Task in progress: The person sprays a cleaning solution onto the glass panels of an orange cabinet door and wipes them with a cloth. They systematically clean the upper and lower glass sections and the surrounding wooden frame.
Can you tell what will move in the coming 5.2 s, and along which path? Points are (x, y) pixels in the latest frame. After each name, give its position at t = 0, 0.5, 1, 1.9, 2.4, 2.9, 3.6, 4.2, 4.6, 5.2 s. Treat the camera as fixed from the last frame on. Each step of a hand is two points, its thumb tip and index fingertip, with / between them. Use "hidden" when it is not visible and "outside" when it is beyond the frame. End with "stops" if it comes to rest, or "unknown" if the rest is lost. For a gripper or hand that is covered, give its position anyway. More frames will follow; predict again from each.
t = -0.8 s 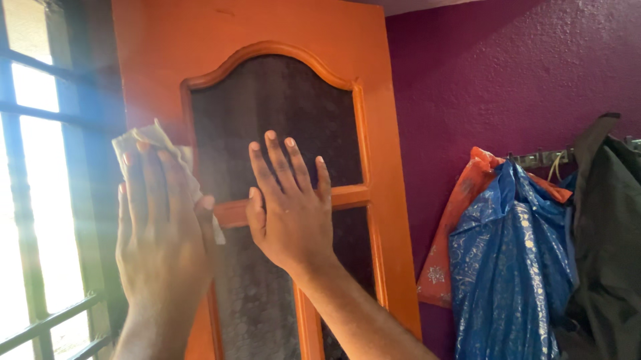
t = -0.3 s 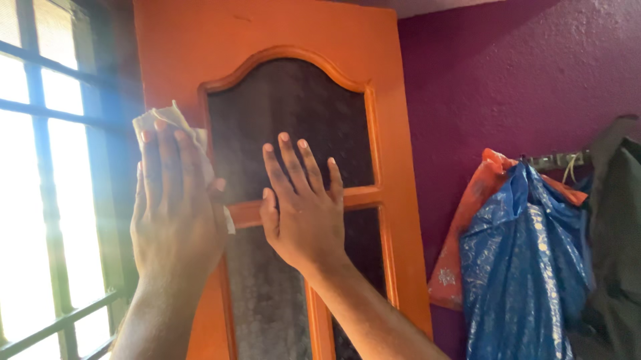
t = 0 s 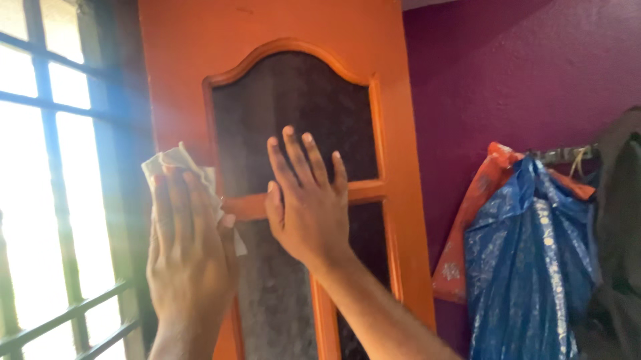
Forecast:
off-white cleaning cloth: (191, 178) (182, 148) (191, 181) (190, 216) (191, 243) (189, 230) (196, 267) (198, 251) (199, 265) (197, 245)
left hand: (226, 212)/(184, 173) (202, 186)/(174, 141) (218, 222)/(191, 178) (216, 251)/(189, 216) (216, 279)/(190, 244) (213, 265)/(190, 231) (221, 301)/(197, 269) (220, 285)/(197, 251) (225, 299)/(201, 265) (221, 280)/(199, 246)
right hand: (274, 187)/(276, 140) (275, 185)/(274, 139) (261, 205)/(261, 160) (256, 238)/(267, 188) (260, 241)/(272, 193) (263, 250)/(271, 206) (264, 255)/(274, 209) (267, 258)/(275, 213) stops

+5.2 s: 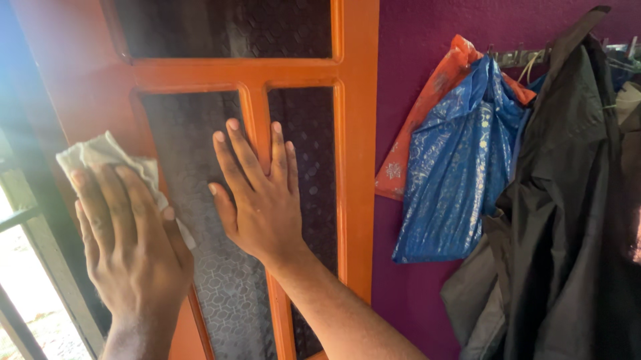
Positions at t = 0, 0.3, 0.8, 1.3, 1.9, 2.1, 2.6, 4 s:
off-white cleaning cloth: (120, 169) (123, 195) (119, 182) (118, 173) (122, 180) (126, 205) (129, 201) (144, 231)
left hand: (160, 207)/(123, 170) (166, 224)/(125, 193) (162, 214)/(120, 184) (160, 210)/(118, 180) (161, 214)/(122, 186) (169, 231)/(129, 204) (171, 231)/(130, 204) (185, 257)/(147, 232)
right hand: (214, 186)/(219, 136) (214, 187)/(220, 138) (216, 188)/(221, 138) (215, 190)/(222, 139) (217, 194)/(222, 145) (217, 194)/(223, 146) (218, 201)/(223, 152) (238, 243)/(237, 206)

